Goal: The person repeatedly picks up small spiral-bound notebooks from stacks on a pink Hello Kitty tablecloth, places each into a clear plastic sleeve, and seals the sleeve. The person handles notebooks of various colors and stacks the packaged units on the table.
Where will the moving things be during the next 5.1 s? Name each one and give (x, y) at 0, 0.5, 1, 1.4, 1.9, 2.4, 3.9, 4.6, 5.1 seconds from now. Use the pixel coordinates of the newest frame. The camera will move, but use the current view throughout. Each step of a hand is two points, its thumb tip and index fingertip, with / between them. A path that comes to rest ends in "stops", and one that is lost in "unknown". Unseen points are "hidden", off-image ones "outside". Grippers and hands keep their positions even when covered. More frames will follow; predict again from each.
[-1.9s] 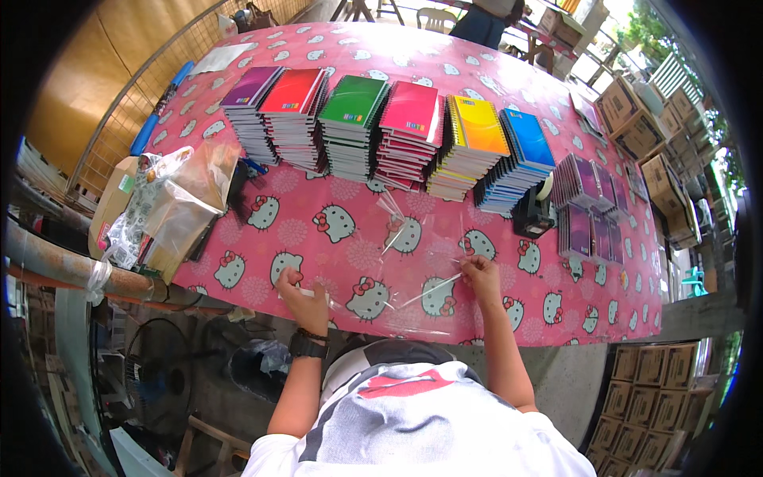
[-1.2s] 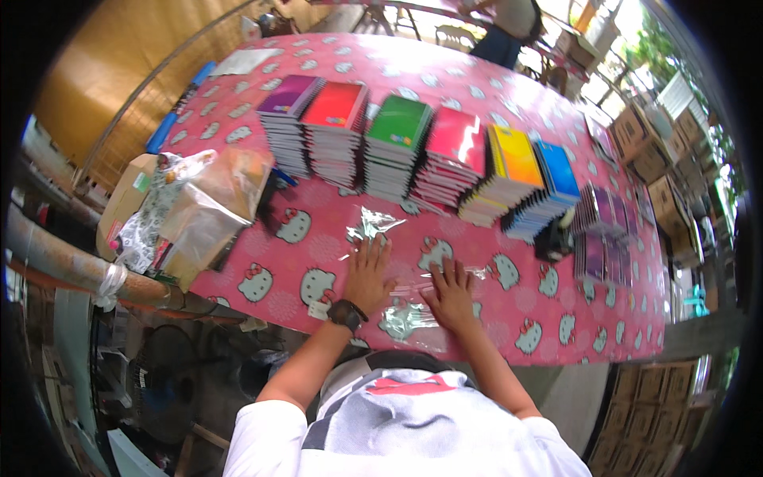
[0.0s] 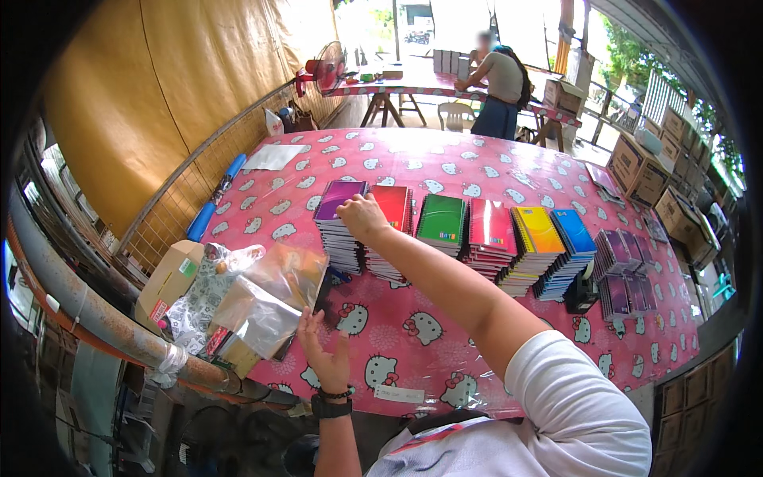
purple spiral notebook: (341, 199) (301, 271) (448, 358) (449, 357) (439, 332) hidden hidden hidden hidden
red spiral notebook: (390, 206) (390, 206) (384, 207) (420, 286) (445, 363) (450, 369) (465, 375) stops
green spiral notebook: (441, 218) (441, 218) (441, 218) (441, 218) (440, 217) (460, 322) (423, 334) (434, 327) (437, 328)
pink spiral notebook: (491, 224) (491, 224) (491, 224) (491, 224) (491, 224) (491, 224) (449, 348) (460, 330) (455, 332)
yellow spiral notebook: (539, 230) (539, 230) (539, 230) (539, 230) (539, 230) (539, 230) (529, 222) (441, 361) (442, 362)
blue spiral notebook: (573, 230) (573, 230) (573, 230) (573, 230) (573, 230) (573, 230) (573, 230) (568, 230) (544, 274)
left hand: (344, 333)/(324, 315) (311, 332)/(283, 316) (440, 356)/(434, 351) (434, 353)/(433, 354) (435, 356)/(431, 349) (429, 345)/(431, 347) (431, 353)/(423, 353) stops
right hand: (345, 218)/(343, 215) (329, 274)/(325, 262) (398, 234)/(397, 227) (455, 262)/(451, 256) (445, 247)/(443, 234) (484, 312)/(473, 287) (533, 243)/(527, 231) (551, 255)/(557, 253) (573, 284)/(569, 270)

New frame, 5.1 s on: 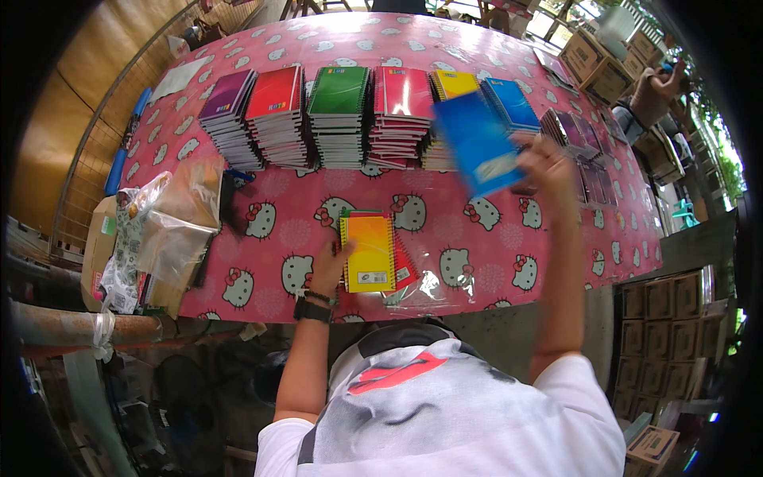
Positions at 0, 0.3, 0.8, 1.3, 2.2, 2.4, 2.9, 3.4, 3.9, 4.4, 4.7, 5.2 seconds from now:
clear plastic wrapping sheet: (423, 265) (423, 265) (423, 265) (423, 265) (423, 265) (423, 265) (426, 259) (397, 249) (398, 253) (396, 252) (399, 255) (401, 255)
red spiral notebook: (403, 262) (407, 246) hidden hidden hidden hidden hidden hidden hidden hidden hidden hidden
yellow spiral notebook: (368, 253) (363, 217) hidden hidden hidden hidden hidden hidden hidden hidden hidden hidden
blue spiral notebook: (479, 143) (376, 253) (408, 257) (403, 260) (399, 271) (397, 270) (399, 242) (395, 239) (394, 241) (394, 243) (399, 247) (400, 249)
left hand: (356, 244)/(351, 241) (373, 254)/(354, 230) (405, 273)/(384, 218) (401, 276)/(372, 225) (401, 286)/(379, 241) (398, 281)/(381, 240) (399, 231)/(383, 229) (388, 234)/(376, 230) (394, 245)/(377, 223) (377, 238)/(372, 222) (380, 237)/(374, 225) (342, 238)/(323, 224)
right hand: (517, 155)/(512, 139) (401, 264)/(420, 231) (409, 273)/(416, 217) (411, 271)/(415, 224) (406, 284)/(406, 233) (404, 280)/(408, 230) (465, 239)/(468, 234) (403, 268)/(400, 242) (413, 248)/(417, 233) (402, 254)/(413, 218) (409, 258)/(415, 221) (410, 260)/(415, 223)

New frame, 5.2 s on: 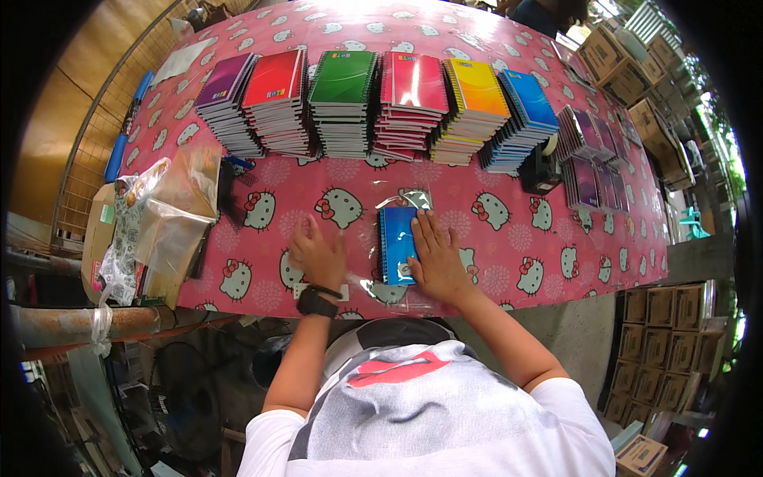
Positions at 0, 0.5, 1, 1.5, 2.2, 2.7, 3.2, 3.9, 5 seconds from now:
left hand: (340, 232)/(321, 217) (388, 266)/(390, 254) (390, 192)/(384, 182) (393, 269)/(390, 235) (402, 264)/(401, 223) (405, 266)/(401, 218) unknown
right hand: (411, 258)/(417, 219) (401, 251)/(403, 240) (398, 233)/(408, 237) (410, 257)/(404, 236) (400, 275)/(403, 206) (543, 175)/(561, 167) (548, 186)/(554, 181) (441, 250)/(450, 228) (446, 271)/(426, 247)

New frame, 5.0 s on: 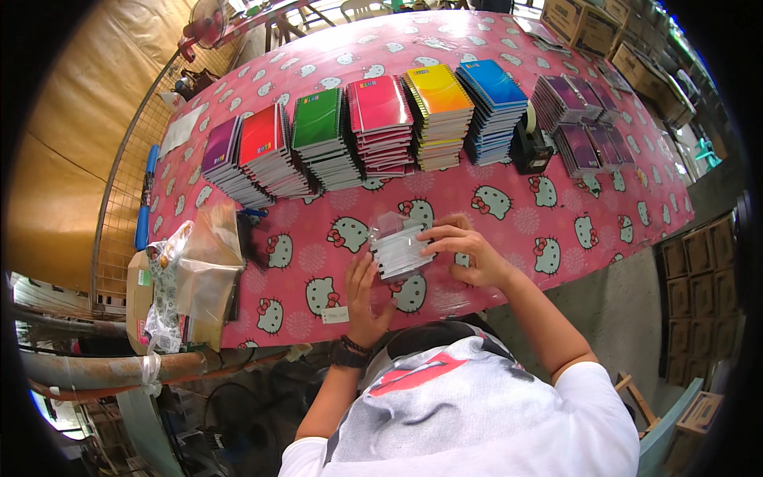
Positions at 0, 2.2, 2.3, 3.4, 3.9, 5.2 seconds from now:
left hand: (393, 299)/(375, 263) (382, 301)/(409, 258) (384, 301)/(409, 257) (398, 283)/(382, 255) (407, 273)/(398, 250) (426, 288)/(413, 248)
right hand: (453, 270)/(426, 251) (397, 247)/(412, 238) (394, 251)/(411, 239) (402, 231)/(400, 231) (415, 270)/(402, 244) (538, 137)/(536, 142)

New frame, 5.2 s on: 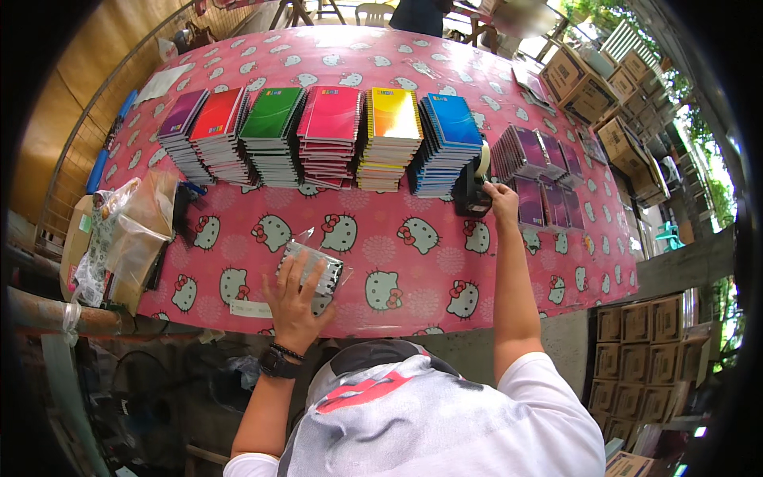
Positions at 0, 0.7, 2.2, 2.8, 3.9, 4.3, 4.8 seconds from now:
clear plastic wrapping sheet: (311, 270) (316, 267) (395, 260) (397, 243) (394, 251) (395, 252) (400, 251)
blue spiral notebook: (310, 275) (317, 271) (392, 242) (392, 242) (392, 244) (392, 244) (398, 243)
left hand: (330, 304)/(322, 263) (333, 307)/(327, 260) (369, 239)/(343, 174) (373, 218)/(375, 198) (355, 278)/(394, 260) (360, 281)/(395, 259) (375, 289)/(402, 258)
right hand: (485, 183)/(483, 186) (315, 259)/(323, 236) (439, 241)/(444, 193) (410, 228)/(415, 217) (409, 303)/(387, 275) (485, 186)/(486, 192) (473, 219)/(469, 219)

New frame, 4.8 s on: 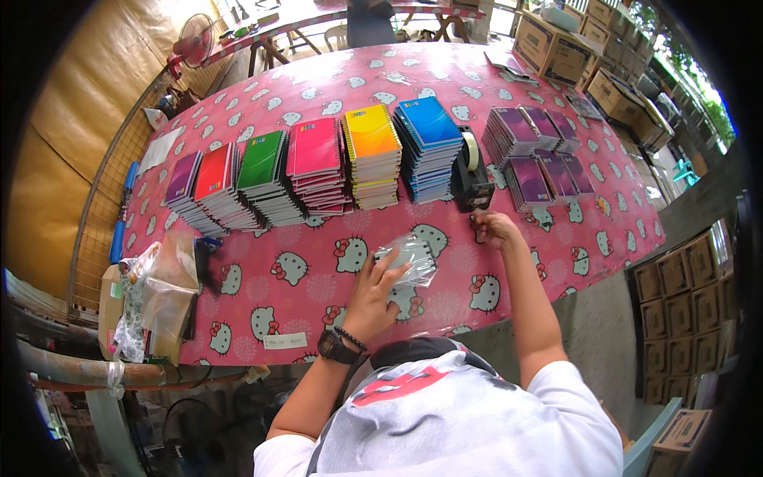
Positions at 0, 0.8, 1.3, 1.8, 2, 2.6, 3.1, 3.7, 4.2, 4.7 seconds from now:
clear plastic wrapping sheet: (405, 260) (399, 261) (400, 265) (396, 266) (401, 267) (396, 269) (405, 269) (400, 278) (398, 272) (406, 274)
blue spiral notebook: (403, 253) (397, 255) (397, 261) (393, 261) (399, 263) (393, 264) (404, 265) (401, 273) (400, 267) (408, 269)
left hand: (391, 301)/(408, 266) (394, 302)/(399, 268) (398, 291)/(393, 277) (379, 263)/(355, 236) (388, 264)/(378, 245) (396, 287)/(394, 274) (383, 259)/(355, 231) (421, 307)/(411, 270) (415, 313)/(411, 271) (422, 304)/(422, 256)
right hand: (475, 211)/(472, 212) (442, 262)/(453, 249) (424, 269)/(422, 240) (401, 249)/(395, 243) (397, 248)/(388, 229) (406, 287)/(406, 273) (402, 261)/(405, 255) (480, 176)/(483, 183) (423, 229)/(426, 236) (404, 265)/(417, 251)

